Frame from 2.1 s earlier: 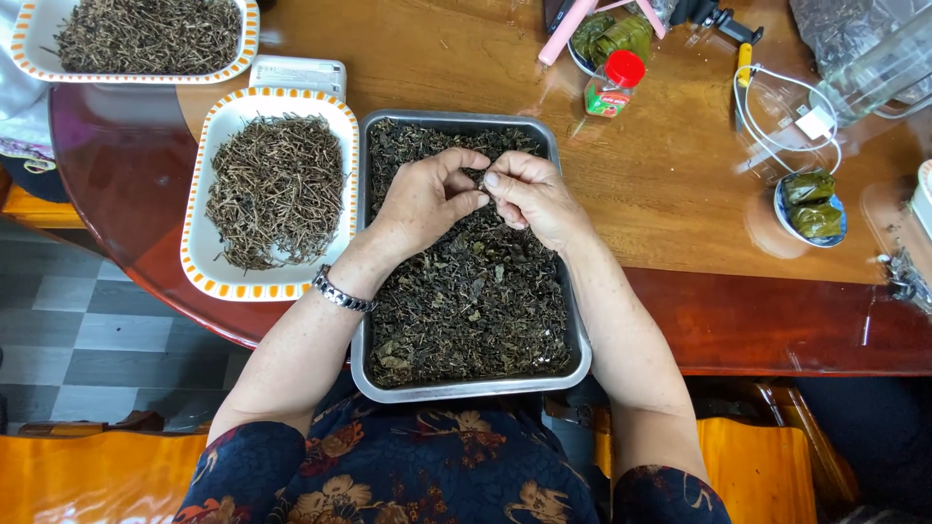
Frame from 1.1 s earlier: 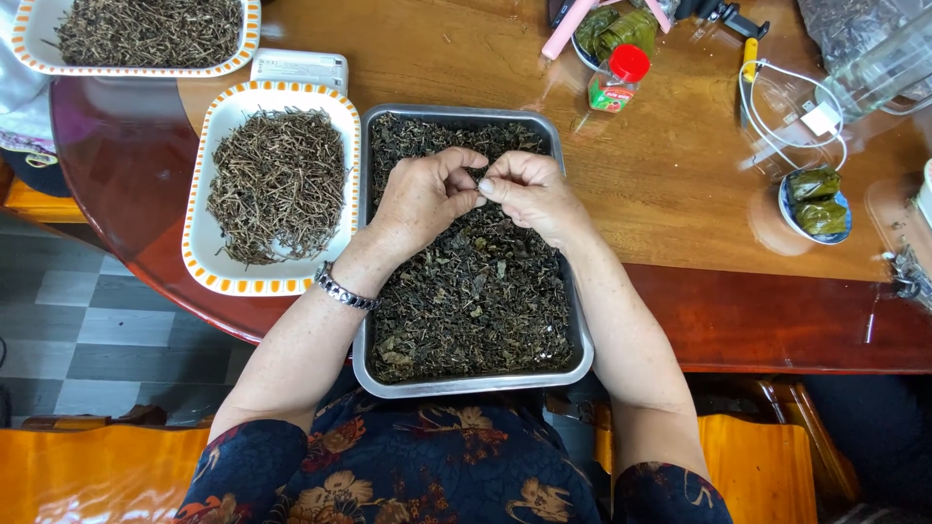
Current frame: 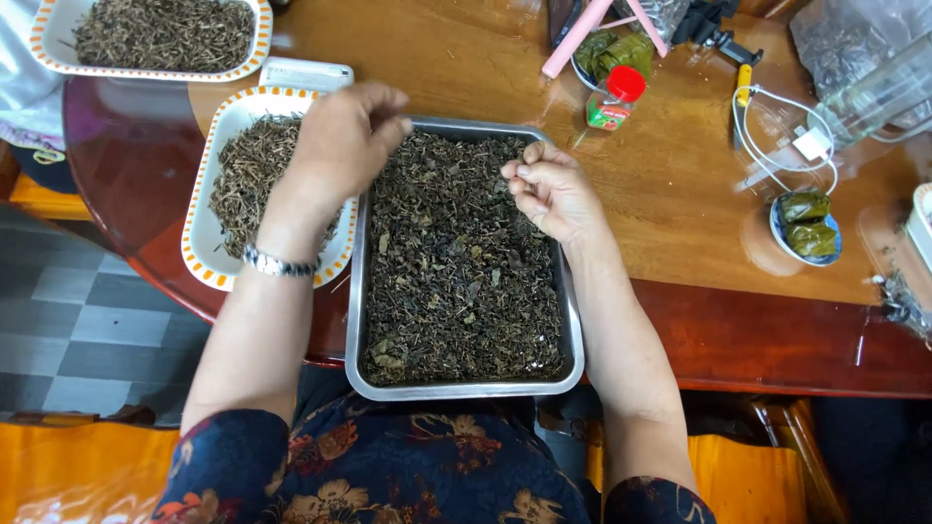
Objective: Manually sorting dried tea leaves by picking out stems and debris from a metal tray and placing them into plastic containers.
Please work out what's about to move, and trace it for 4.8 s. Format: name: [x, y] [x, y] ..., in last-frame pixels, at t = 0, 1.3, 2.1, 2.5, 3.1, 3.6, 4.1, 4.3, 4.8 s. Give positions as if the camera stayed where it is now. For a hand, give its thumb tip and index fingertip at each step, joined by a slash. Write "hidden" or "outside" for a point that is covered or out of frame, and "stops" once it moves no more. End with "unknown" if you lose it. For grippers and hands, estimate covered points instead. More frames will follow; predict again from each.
left hand: [408, 124]/[407, 104] [475, 231]/[471, 223] [470, 226]/[468, 224] [466, 217]/[464, 217] [469, 194]/[471, 185] [489, 201]/[486, 200] [471, 222]/[473, 203] [454, 211]/[453, 205] [460, 202]/[458, 199]
right hand: [517, 177]/[532, 161] [490, 213]/[490, 204] [496, 206]/[495, 194] [495, 208]/[490, 203] [502, 167]/[503, 179] [491, 177]/[493, 184] [515, 174]/[506, 175] [488, 196]/[488, 208] [492, 191]/[497, 197]

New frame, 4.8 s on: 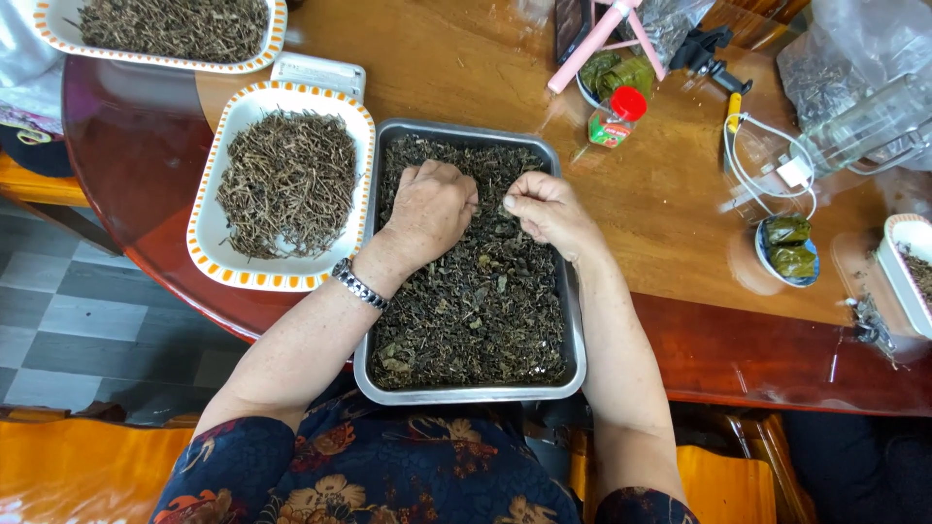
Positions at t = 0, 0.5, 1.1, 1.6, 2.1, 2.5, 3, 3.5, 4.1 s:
small bunch of tea stems: hidden hidden hidden hidden hidden [533, 215] [549, 202] [540, 211] [541, 201]
left hand: [470, 210]/[469, 207] [466, 213]/[462, 195] [466, 215]/[469, 204] [467, 220]/[470, 206] [469, 209]/[476, 206] [461, 207]/[463, 197] [480, 192]/[494, 180] [468, 240]/[468, 229] [482, 200]/[487, 205]
right hand: [506, 202]/[510, 207] [519, 192]/[517, 185] [528, 181]/[527, 186] [503, 207]/[501, 201] [519, 182]/[520, 193] [517, 194]/[522, 188] [539, 181]/[529, 168] [526, 193]/[514, 175] [544, 170]/[521, 172]

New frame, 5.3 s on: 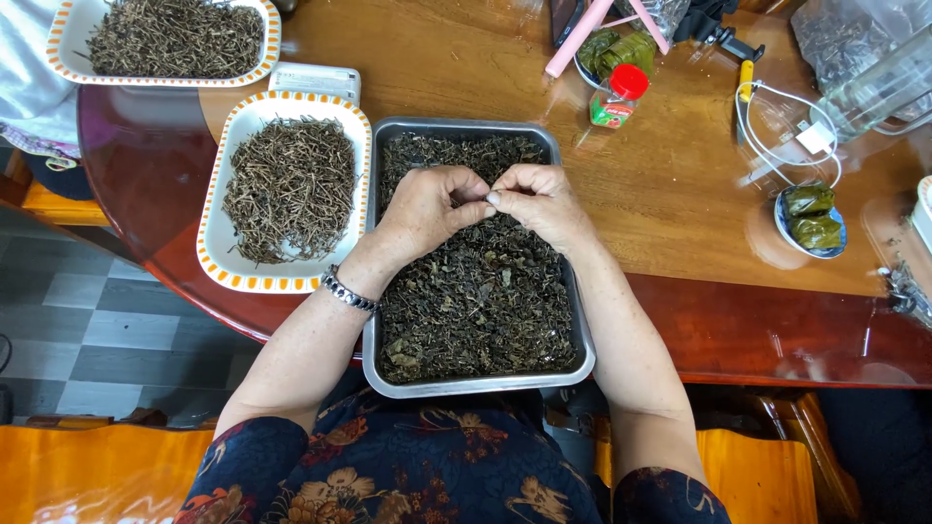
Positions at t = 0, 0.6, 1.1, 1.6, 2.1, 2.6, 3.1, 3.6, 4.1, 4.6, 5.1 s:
left hand: [491, 208]/[488, 195] [466, 201]/[467, 194] [458, 230]/[450, 233] [452, 222]/[445, 230] [481, 228]/[476, 214] [482, 195]/[480, 186] [473, 195]/[465, 189] [486, 188]/[479, 183] [491, 184]/[488, 181] [495, 192]/[490, 186] [486, 188]/[483, 183]
right hand: [489, 197]/[492, 196] [506, 182]/[506, 179] [534, 175]/[544, 162] [479, 223]/[472, 221] [486, 212]/[481, 206] [493, 179]/[493, 179] [481, 180]/[487, 186] [507, 164]/[505, 171] [495, 167]/[495, 180] [496, 176]/[506, 197] [502, 168]/[496, 197]

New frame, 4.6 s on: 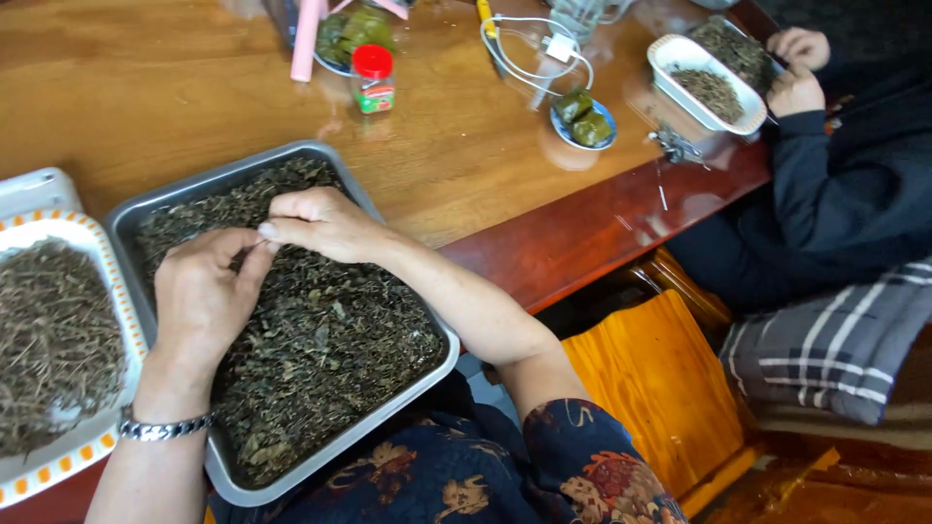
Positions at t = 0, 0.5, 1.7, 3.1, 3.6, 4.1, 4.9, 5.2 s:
left hand: [274, 243]/[266, 239] [266, 241]/[261, 238] [254, 240]/[264, 251] [276, 281]/[277, 270] [278, 281]/[277, 270] [285, 295]/[292, 285] [261, 277]/[260, 270] [268, 286]/[262, 266]
right hand: [262, 229]/[289, 242] [260, 221]/[278, 248] [253, 238]/[252, 238] [311, 234]/[311, 237] [310, 258]/[309, 256] [320, 192]/[321, 179] [295, 269]/[282, 269] [287, 259]/[281, 264]

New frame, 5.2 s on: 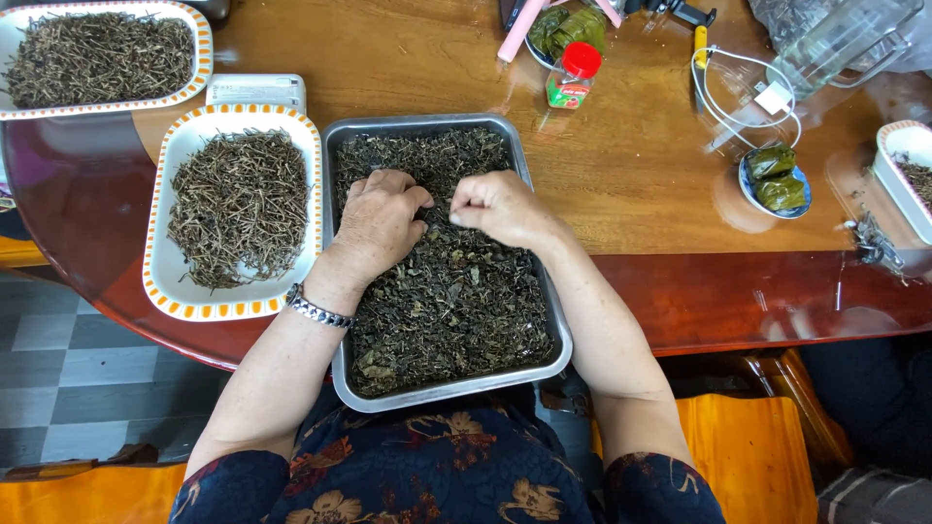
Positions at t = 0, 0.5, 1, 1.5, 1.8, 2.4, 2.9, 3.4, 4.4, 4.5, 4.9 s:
small bunch of tea stems: hidden hidden hidden [519, 180] [510, 180] hidden hidden hidden [496, 201] [494, 207] hidden
left hand: [421, 229]/[424, 210] [426, 232]/[428, 222] [431, 211]/[430, 210] [419, 187]/[426, 188] [414, 174]/[423, 167] [404, 162]/[414, 151] [427, 175]/[425, 153] [432, 171]/[430, 173] [395, 150]/[398, 144] [399, 152]/[407, 146] [339, 133]/[342, 114]
right hand: [453, 212]/[446, 214] [454, 219]/[446, 220] [474, 177]/[471, 182] [500, 147]/[505, 159] [486, 154]/[488, 148] [465, 174]/[457, 167] [456, 179]/[455, 174] [434, 189]/[431, 186] [467, 170]/[466, 167] [464, 168]/[465, 176] [427, 152]/[422, 154]

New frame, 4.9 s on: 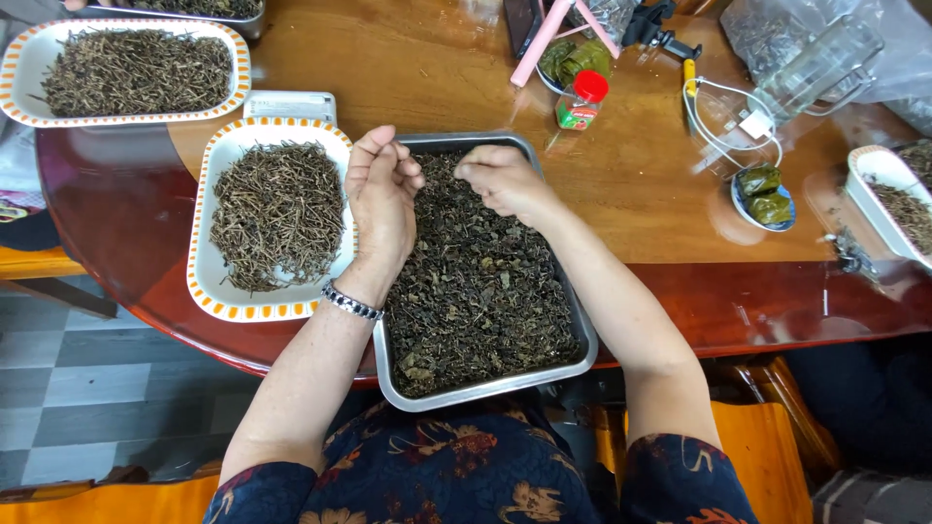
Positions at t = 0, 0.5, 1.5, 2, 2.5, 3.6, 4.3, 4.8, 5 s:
small bunch of tea stems: hidden hidden hidden [537, 241] [446, 180] hidden hidden hidden hidden
left hand: [389, 147]/[393, 130] [382, 140]/[392, 131] [433, 158]/[441, 155] [450, 168]/[465, 170] [416, 154]/[448, 166] [273, 119]/[284, 118] [416, 230]/[397, 216] [482, 200]/[490, 200] [459, 172]/[469, 163]
right hand: [465, 167]/[459, 169] [486, 203]/[483, 199] [498, 218]/[506, 226] [511, 205]/[512, 215] [462, 114]/[450, 140] [519, 156]/[500, 170] [552, 157]/[528, 172] [530, 164]/[502, 190] [537, 159]/[514, 180]

